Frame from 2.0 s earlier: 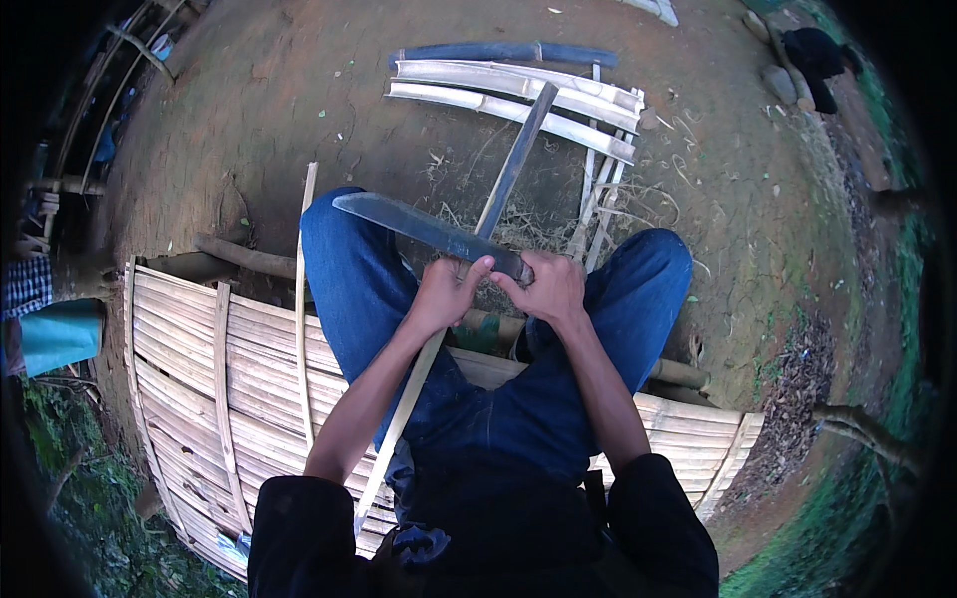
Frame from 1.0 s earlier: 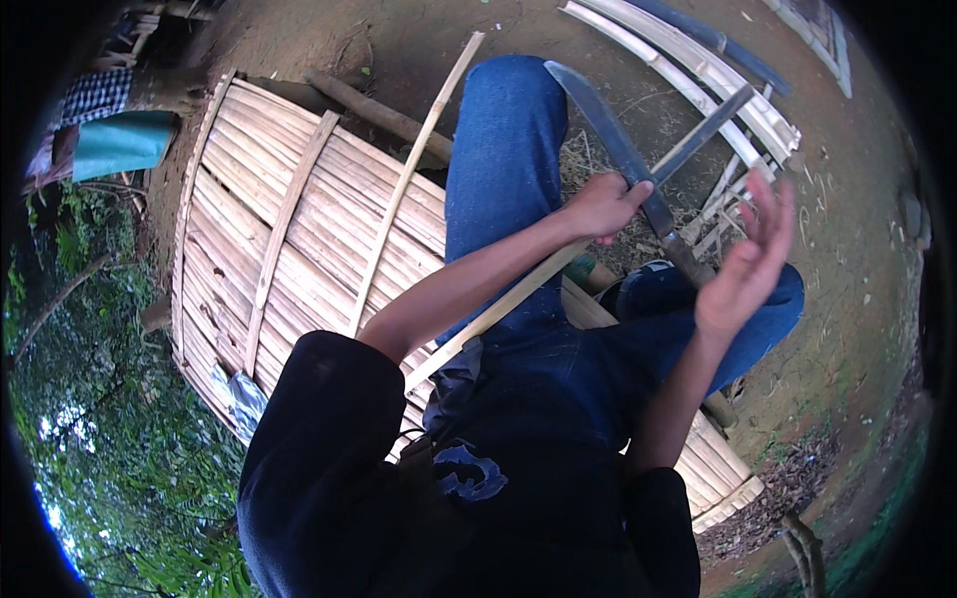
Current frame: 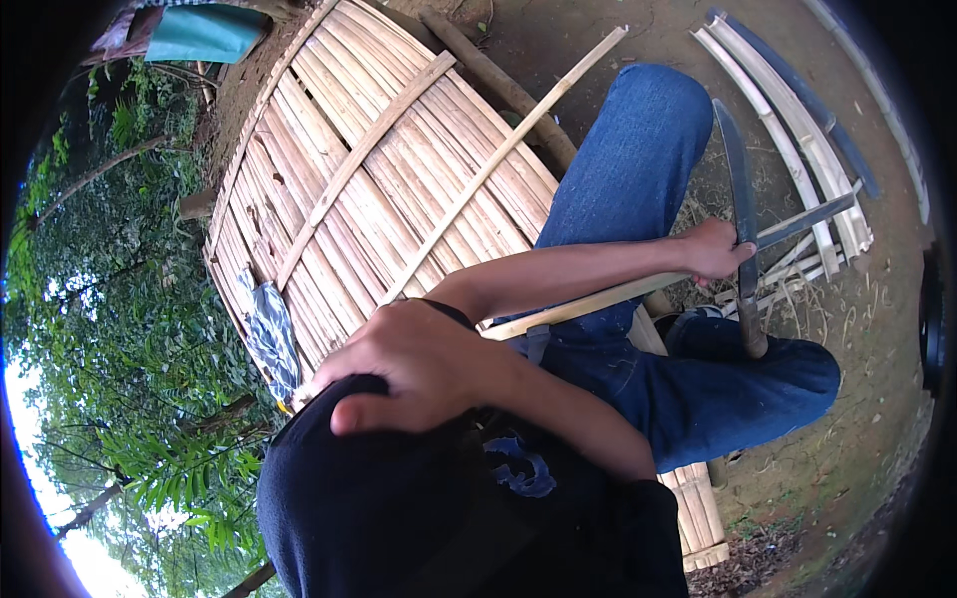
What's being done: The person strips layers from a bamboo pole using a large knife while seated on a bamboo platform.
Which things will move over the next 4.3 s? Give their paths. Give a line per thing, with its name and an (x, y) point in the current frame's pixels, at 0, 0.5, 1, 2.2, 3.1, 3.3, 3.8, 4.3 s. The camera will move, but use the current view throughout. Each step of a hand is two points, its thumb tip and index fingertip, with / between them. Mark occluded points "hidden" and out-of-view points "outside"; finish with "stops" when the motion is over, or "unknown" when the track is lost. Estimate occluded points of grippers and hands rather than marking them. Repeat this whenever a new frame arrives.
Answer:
large knife with wooden handle: (745, 224) (745, 226) (738, 214) (762, 216) (739, 189) (731, 198) (717, 190) (686, 202)
long bamboo strip with dark skin at one end: (688, 271) (674, 273) (667, 267) (667, 270) (670, 249) (670, 252) (677, 245) (684, 237)
left hand: (754, 247)/(736, 261) (756, 241)/(730, 261) (752, 242)/(730, 257) (749, 246)/(726, 261) (724, 260)/(714, 247) (718, 264)/(709, 253) (718, 259)/(708, 251) (705, 260)/(698, 252)
right hand: (398, 336)/(395, 288) (473, 356)/(472, 304) (792, 305)/(804, 228) (725, 282)/(732, 293) (750, 260)/(751, 275) (744, 271)/(745, 285) (733, 269)/(738, 280) (719, 270)/(731, 276)

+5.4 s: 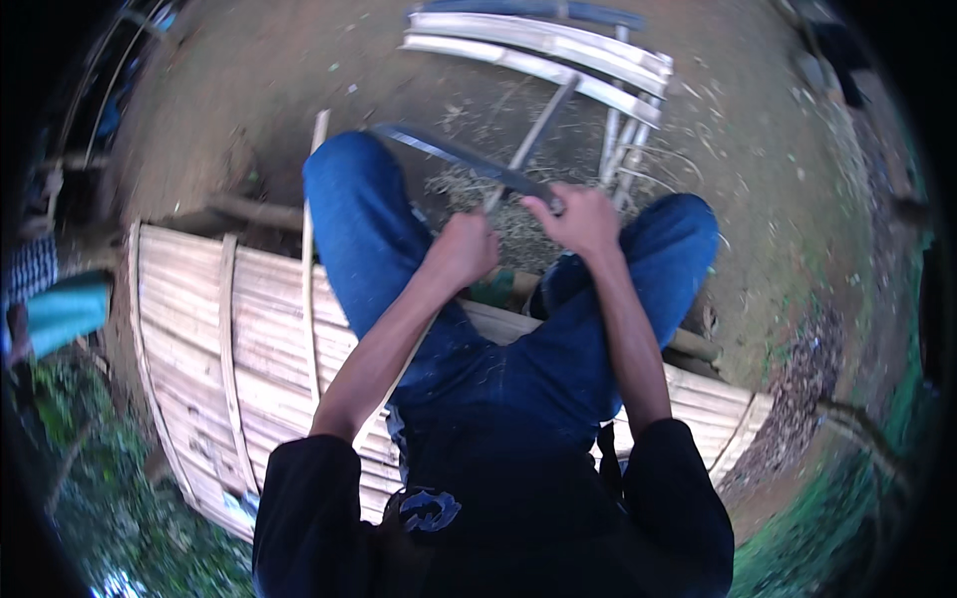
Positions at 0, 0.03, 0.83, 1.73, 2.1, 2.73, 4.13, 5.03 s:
large knife with wooden handle: (476, 164) (480, 160) (495, 165) (496, 157) (482, 162) (471, 166) (471, 165) (496, 133)
long bamboo strip with dark skin at one end: (468, 247) (470, 244) (474, 272) (473, 268) (474, 258) (475, 261) (472, 253) (453, 256)
left hand: (491, 236)/(479, 225) (491, 237)/(478, 227) (495, 239)/(486, 225) (512, 226)/(493, 227) (511, 225)/(497, 227) (521, 245)/(502, 247) (511, 219)/(505, 217) (464, 193)/(483, 201)
right hand: (523, 204)/(552, 200) (527, 202)/(556, 199) (535, 196)/(564, 194) (535, 195)/(562, 200) (526, 203)/(549, 210) (524, 209)/(547, 211) (525, 207)/(541, 212) (541, 187)/(558, 192)

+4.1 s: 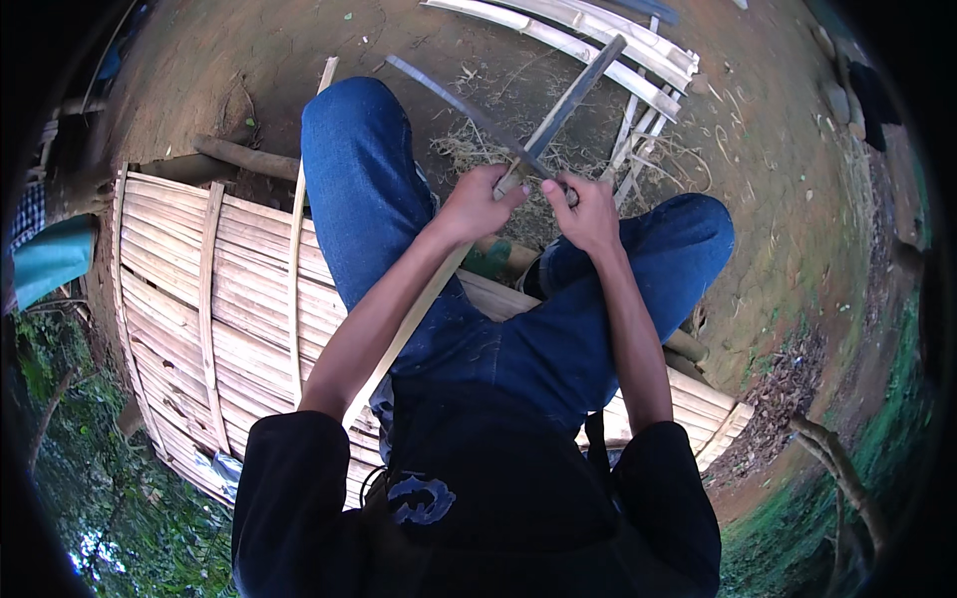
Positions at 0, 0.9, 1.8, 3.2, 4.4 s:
large knife with wooden handle: (490, 129) (520, 100) (583, 96) (621, 131) (675, 166)
long bamboo strip with dark skin at one end: (478, 220) (459, 220) (412, 248) (460, 246) (512, 236)
left hand: (525, 190)/(518, 187) (481, 156)/(499, 168) (385, 197)/(377, 179) (466, 253)/(469, 223) (375, 395)/(374, 386)
right hand: (541, 180)/(556, 188) (561, 162)/(576, 170) (601, 149)/(592, 174) (604, 151)/(577, 171) (642, 154)/(640, 156)

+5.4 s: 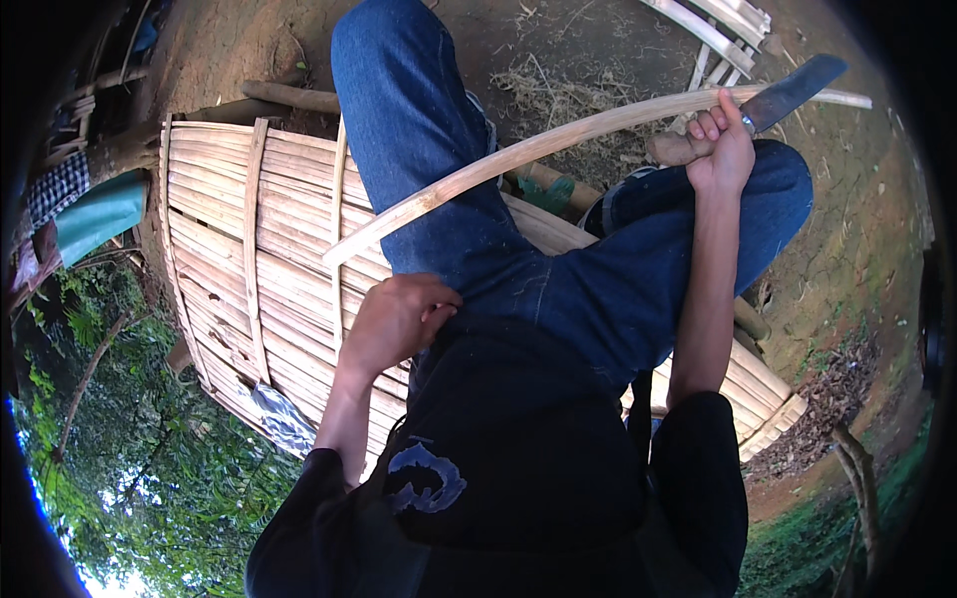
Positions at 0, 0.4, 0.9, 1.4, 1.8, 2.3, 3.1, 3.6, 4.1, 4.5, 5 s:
large knife with wooden handle: (755, 115) (752, 113) (751, 103) (758, 101) (763, 108) (772, 109) (483, 66) (494, 52) (488, 35) (475, 49) (481, 63)
long bamboo strip with dark skin at one end: (591, 127) (592, 124) (608, 114) (627, 105) (614, 81) (630, 91) (527, 79) (541, 55) (522, 24) (519, 17) (520, 33)
black smartphone: hidden hidden hidden hidden hidden hidden hidden (690, 447) (690, 447) (690, 447) (656, 423)
left hand: (445, 306)/(452, 292) (450, 299)/(453, 293) (509, 258)/(517, 244) (501, 270)/(508, 242) (522, 226)/(493, 180) (507, 84)/(492, 41) (516, 84)/(508, 111) (512, 96)/(497, 112) (496, 26)/(484, 67) (504, 31)/(504, 59) (503, 40)/(493, 73)
right hand: (722, 90)/(723, 99) (717, 88)/(716, 95) (712, 83)/(711, 92) (710, 82)/(715, 99) (717, 81)/(718, 96) (718, 85)/(720, 102) (555, 116)/(590, 121) (559, 114)/(585, 119) (505, 94)/(537, 99) (619, 194)/(671, 183) (631, 399)/(640, 445)

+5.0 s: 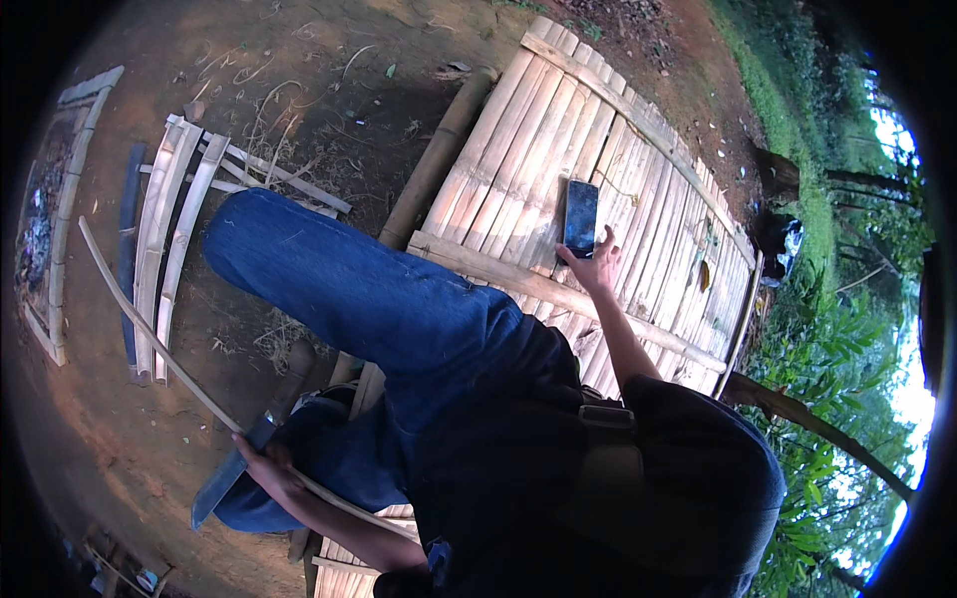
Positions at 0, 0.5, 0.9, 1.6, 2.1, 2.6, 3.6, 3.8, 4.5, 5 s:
large knife with wooden handle: (251, 444) (254, 440) (252, 445) (254, 442) (242, 439) (250, 424) (245, 421) (234, 415) (212, 391) (241, 414)
long bamboo strip with dark skin at one end: (224, 419) (227, 420) (229, 424) (245, 427) (257, 406) (255, 399) (247, 398) (240, 400) (250, 408) (254, 412)
black smartphone: (580, 220) (582, 220) (579, 220) (569, 236) (569, 236) hidden hidden hidden hidden hidden
left hand: (232, 433)/(258, 432) (234, 432)/(254, 427) (233, 433)/(255, 429) (239, 425)/(263, 428) (250, 407)/(271, 401) (248, 402)/(270, 393) (249, 395)/(268, 391) (251, 396)/(274, 399) (247, 408)/(277, 406) (256, 415)/(280, 414)
right hand: (557, 249)/(613, 226) (552, 251)/(604, 217) (563, 230)/(621, 201) (796, 575)/(739, 581) outside outside (285, 390)/(277, 370) (274, 392)/(268, 365) (251, 375)/(258, 354) (267, 385)/(268, 358)

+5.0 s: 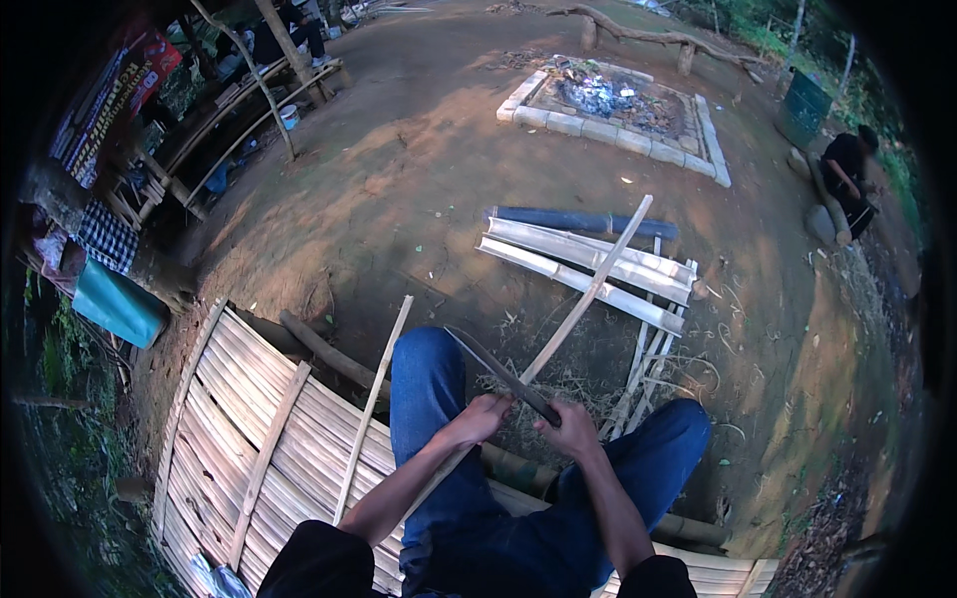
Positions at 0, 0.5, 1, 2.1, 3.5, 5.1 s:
large knife with wooden handle: (505, 377) (519, 357) (480, 392) (579, 336) (501, 386) (489, 418)
left hand: (510, 398)/(506, 420) (508, 392)/(500, 414) (501, 394)/(492, 419) (498, 405)/(484, 430) (508, 410)/(501, 429) (511, 428)/(499, 446)
right hand: (536, 415)/(551, 414) (536, 407)/(550, 409) (529, 417)/(549, 416) (571, 380)/(572, 400) (531, 422)/(552, 415) (535, 429)/(556, 419)

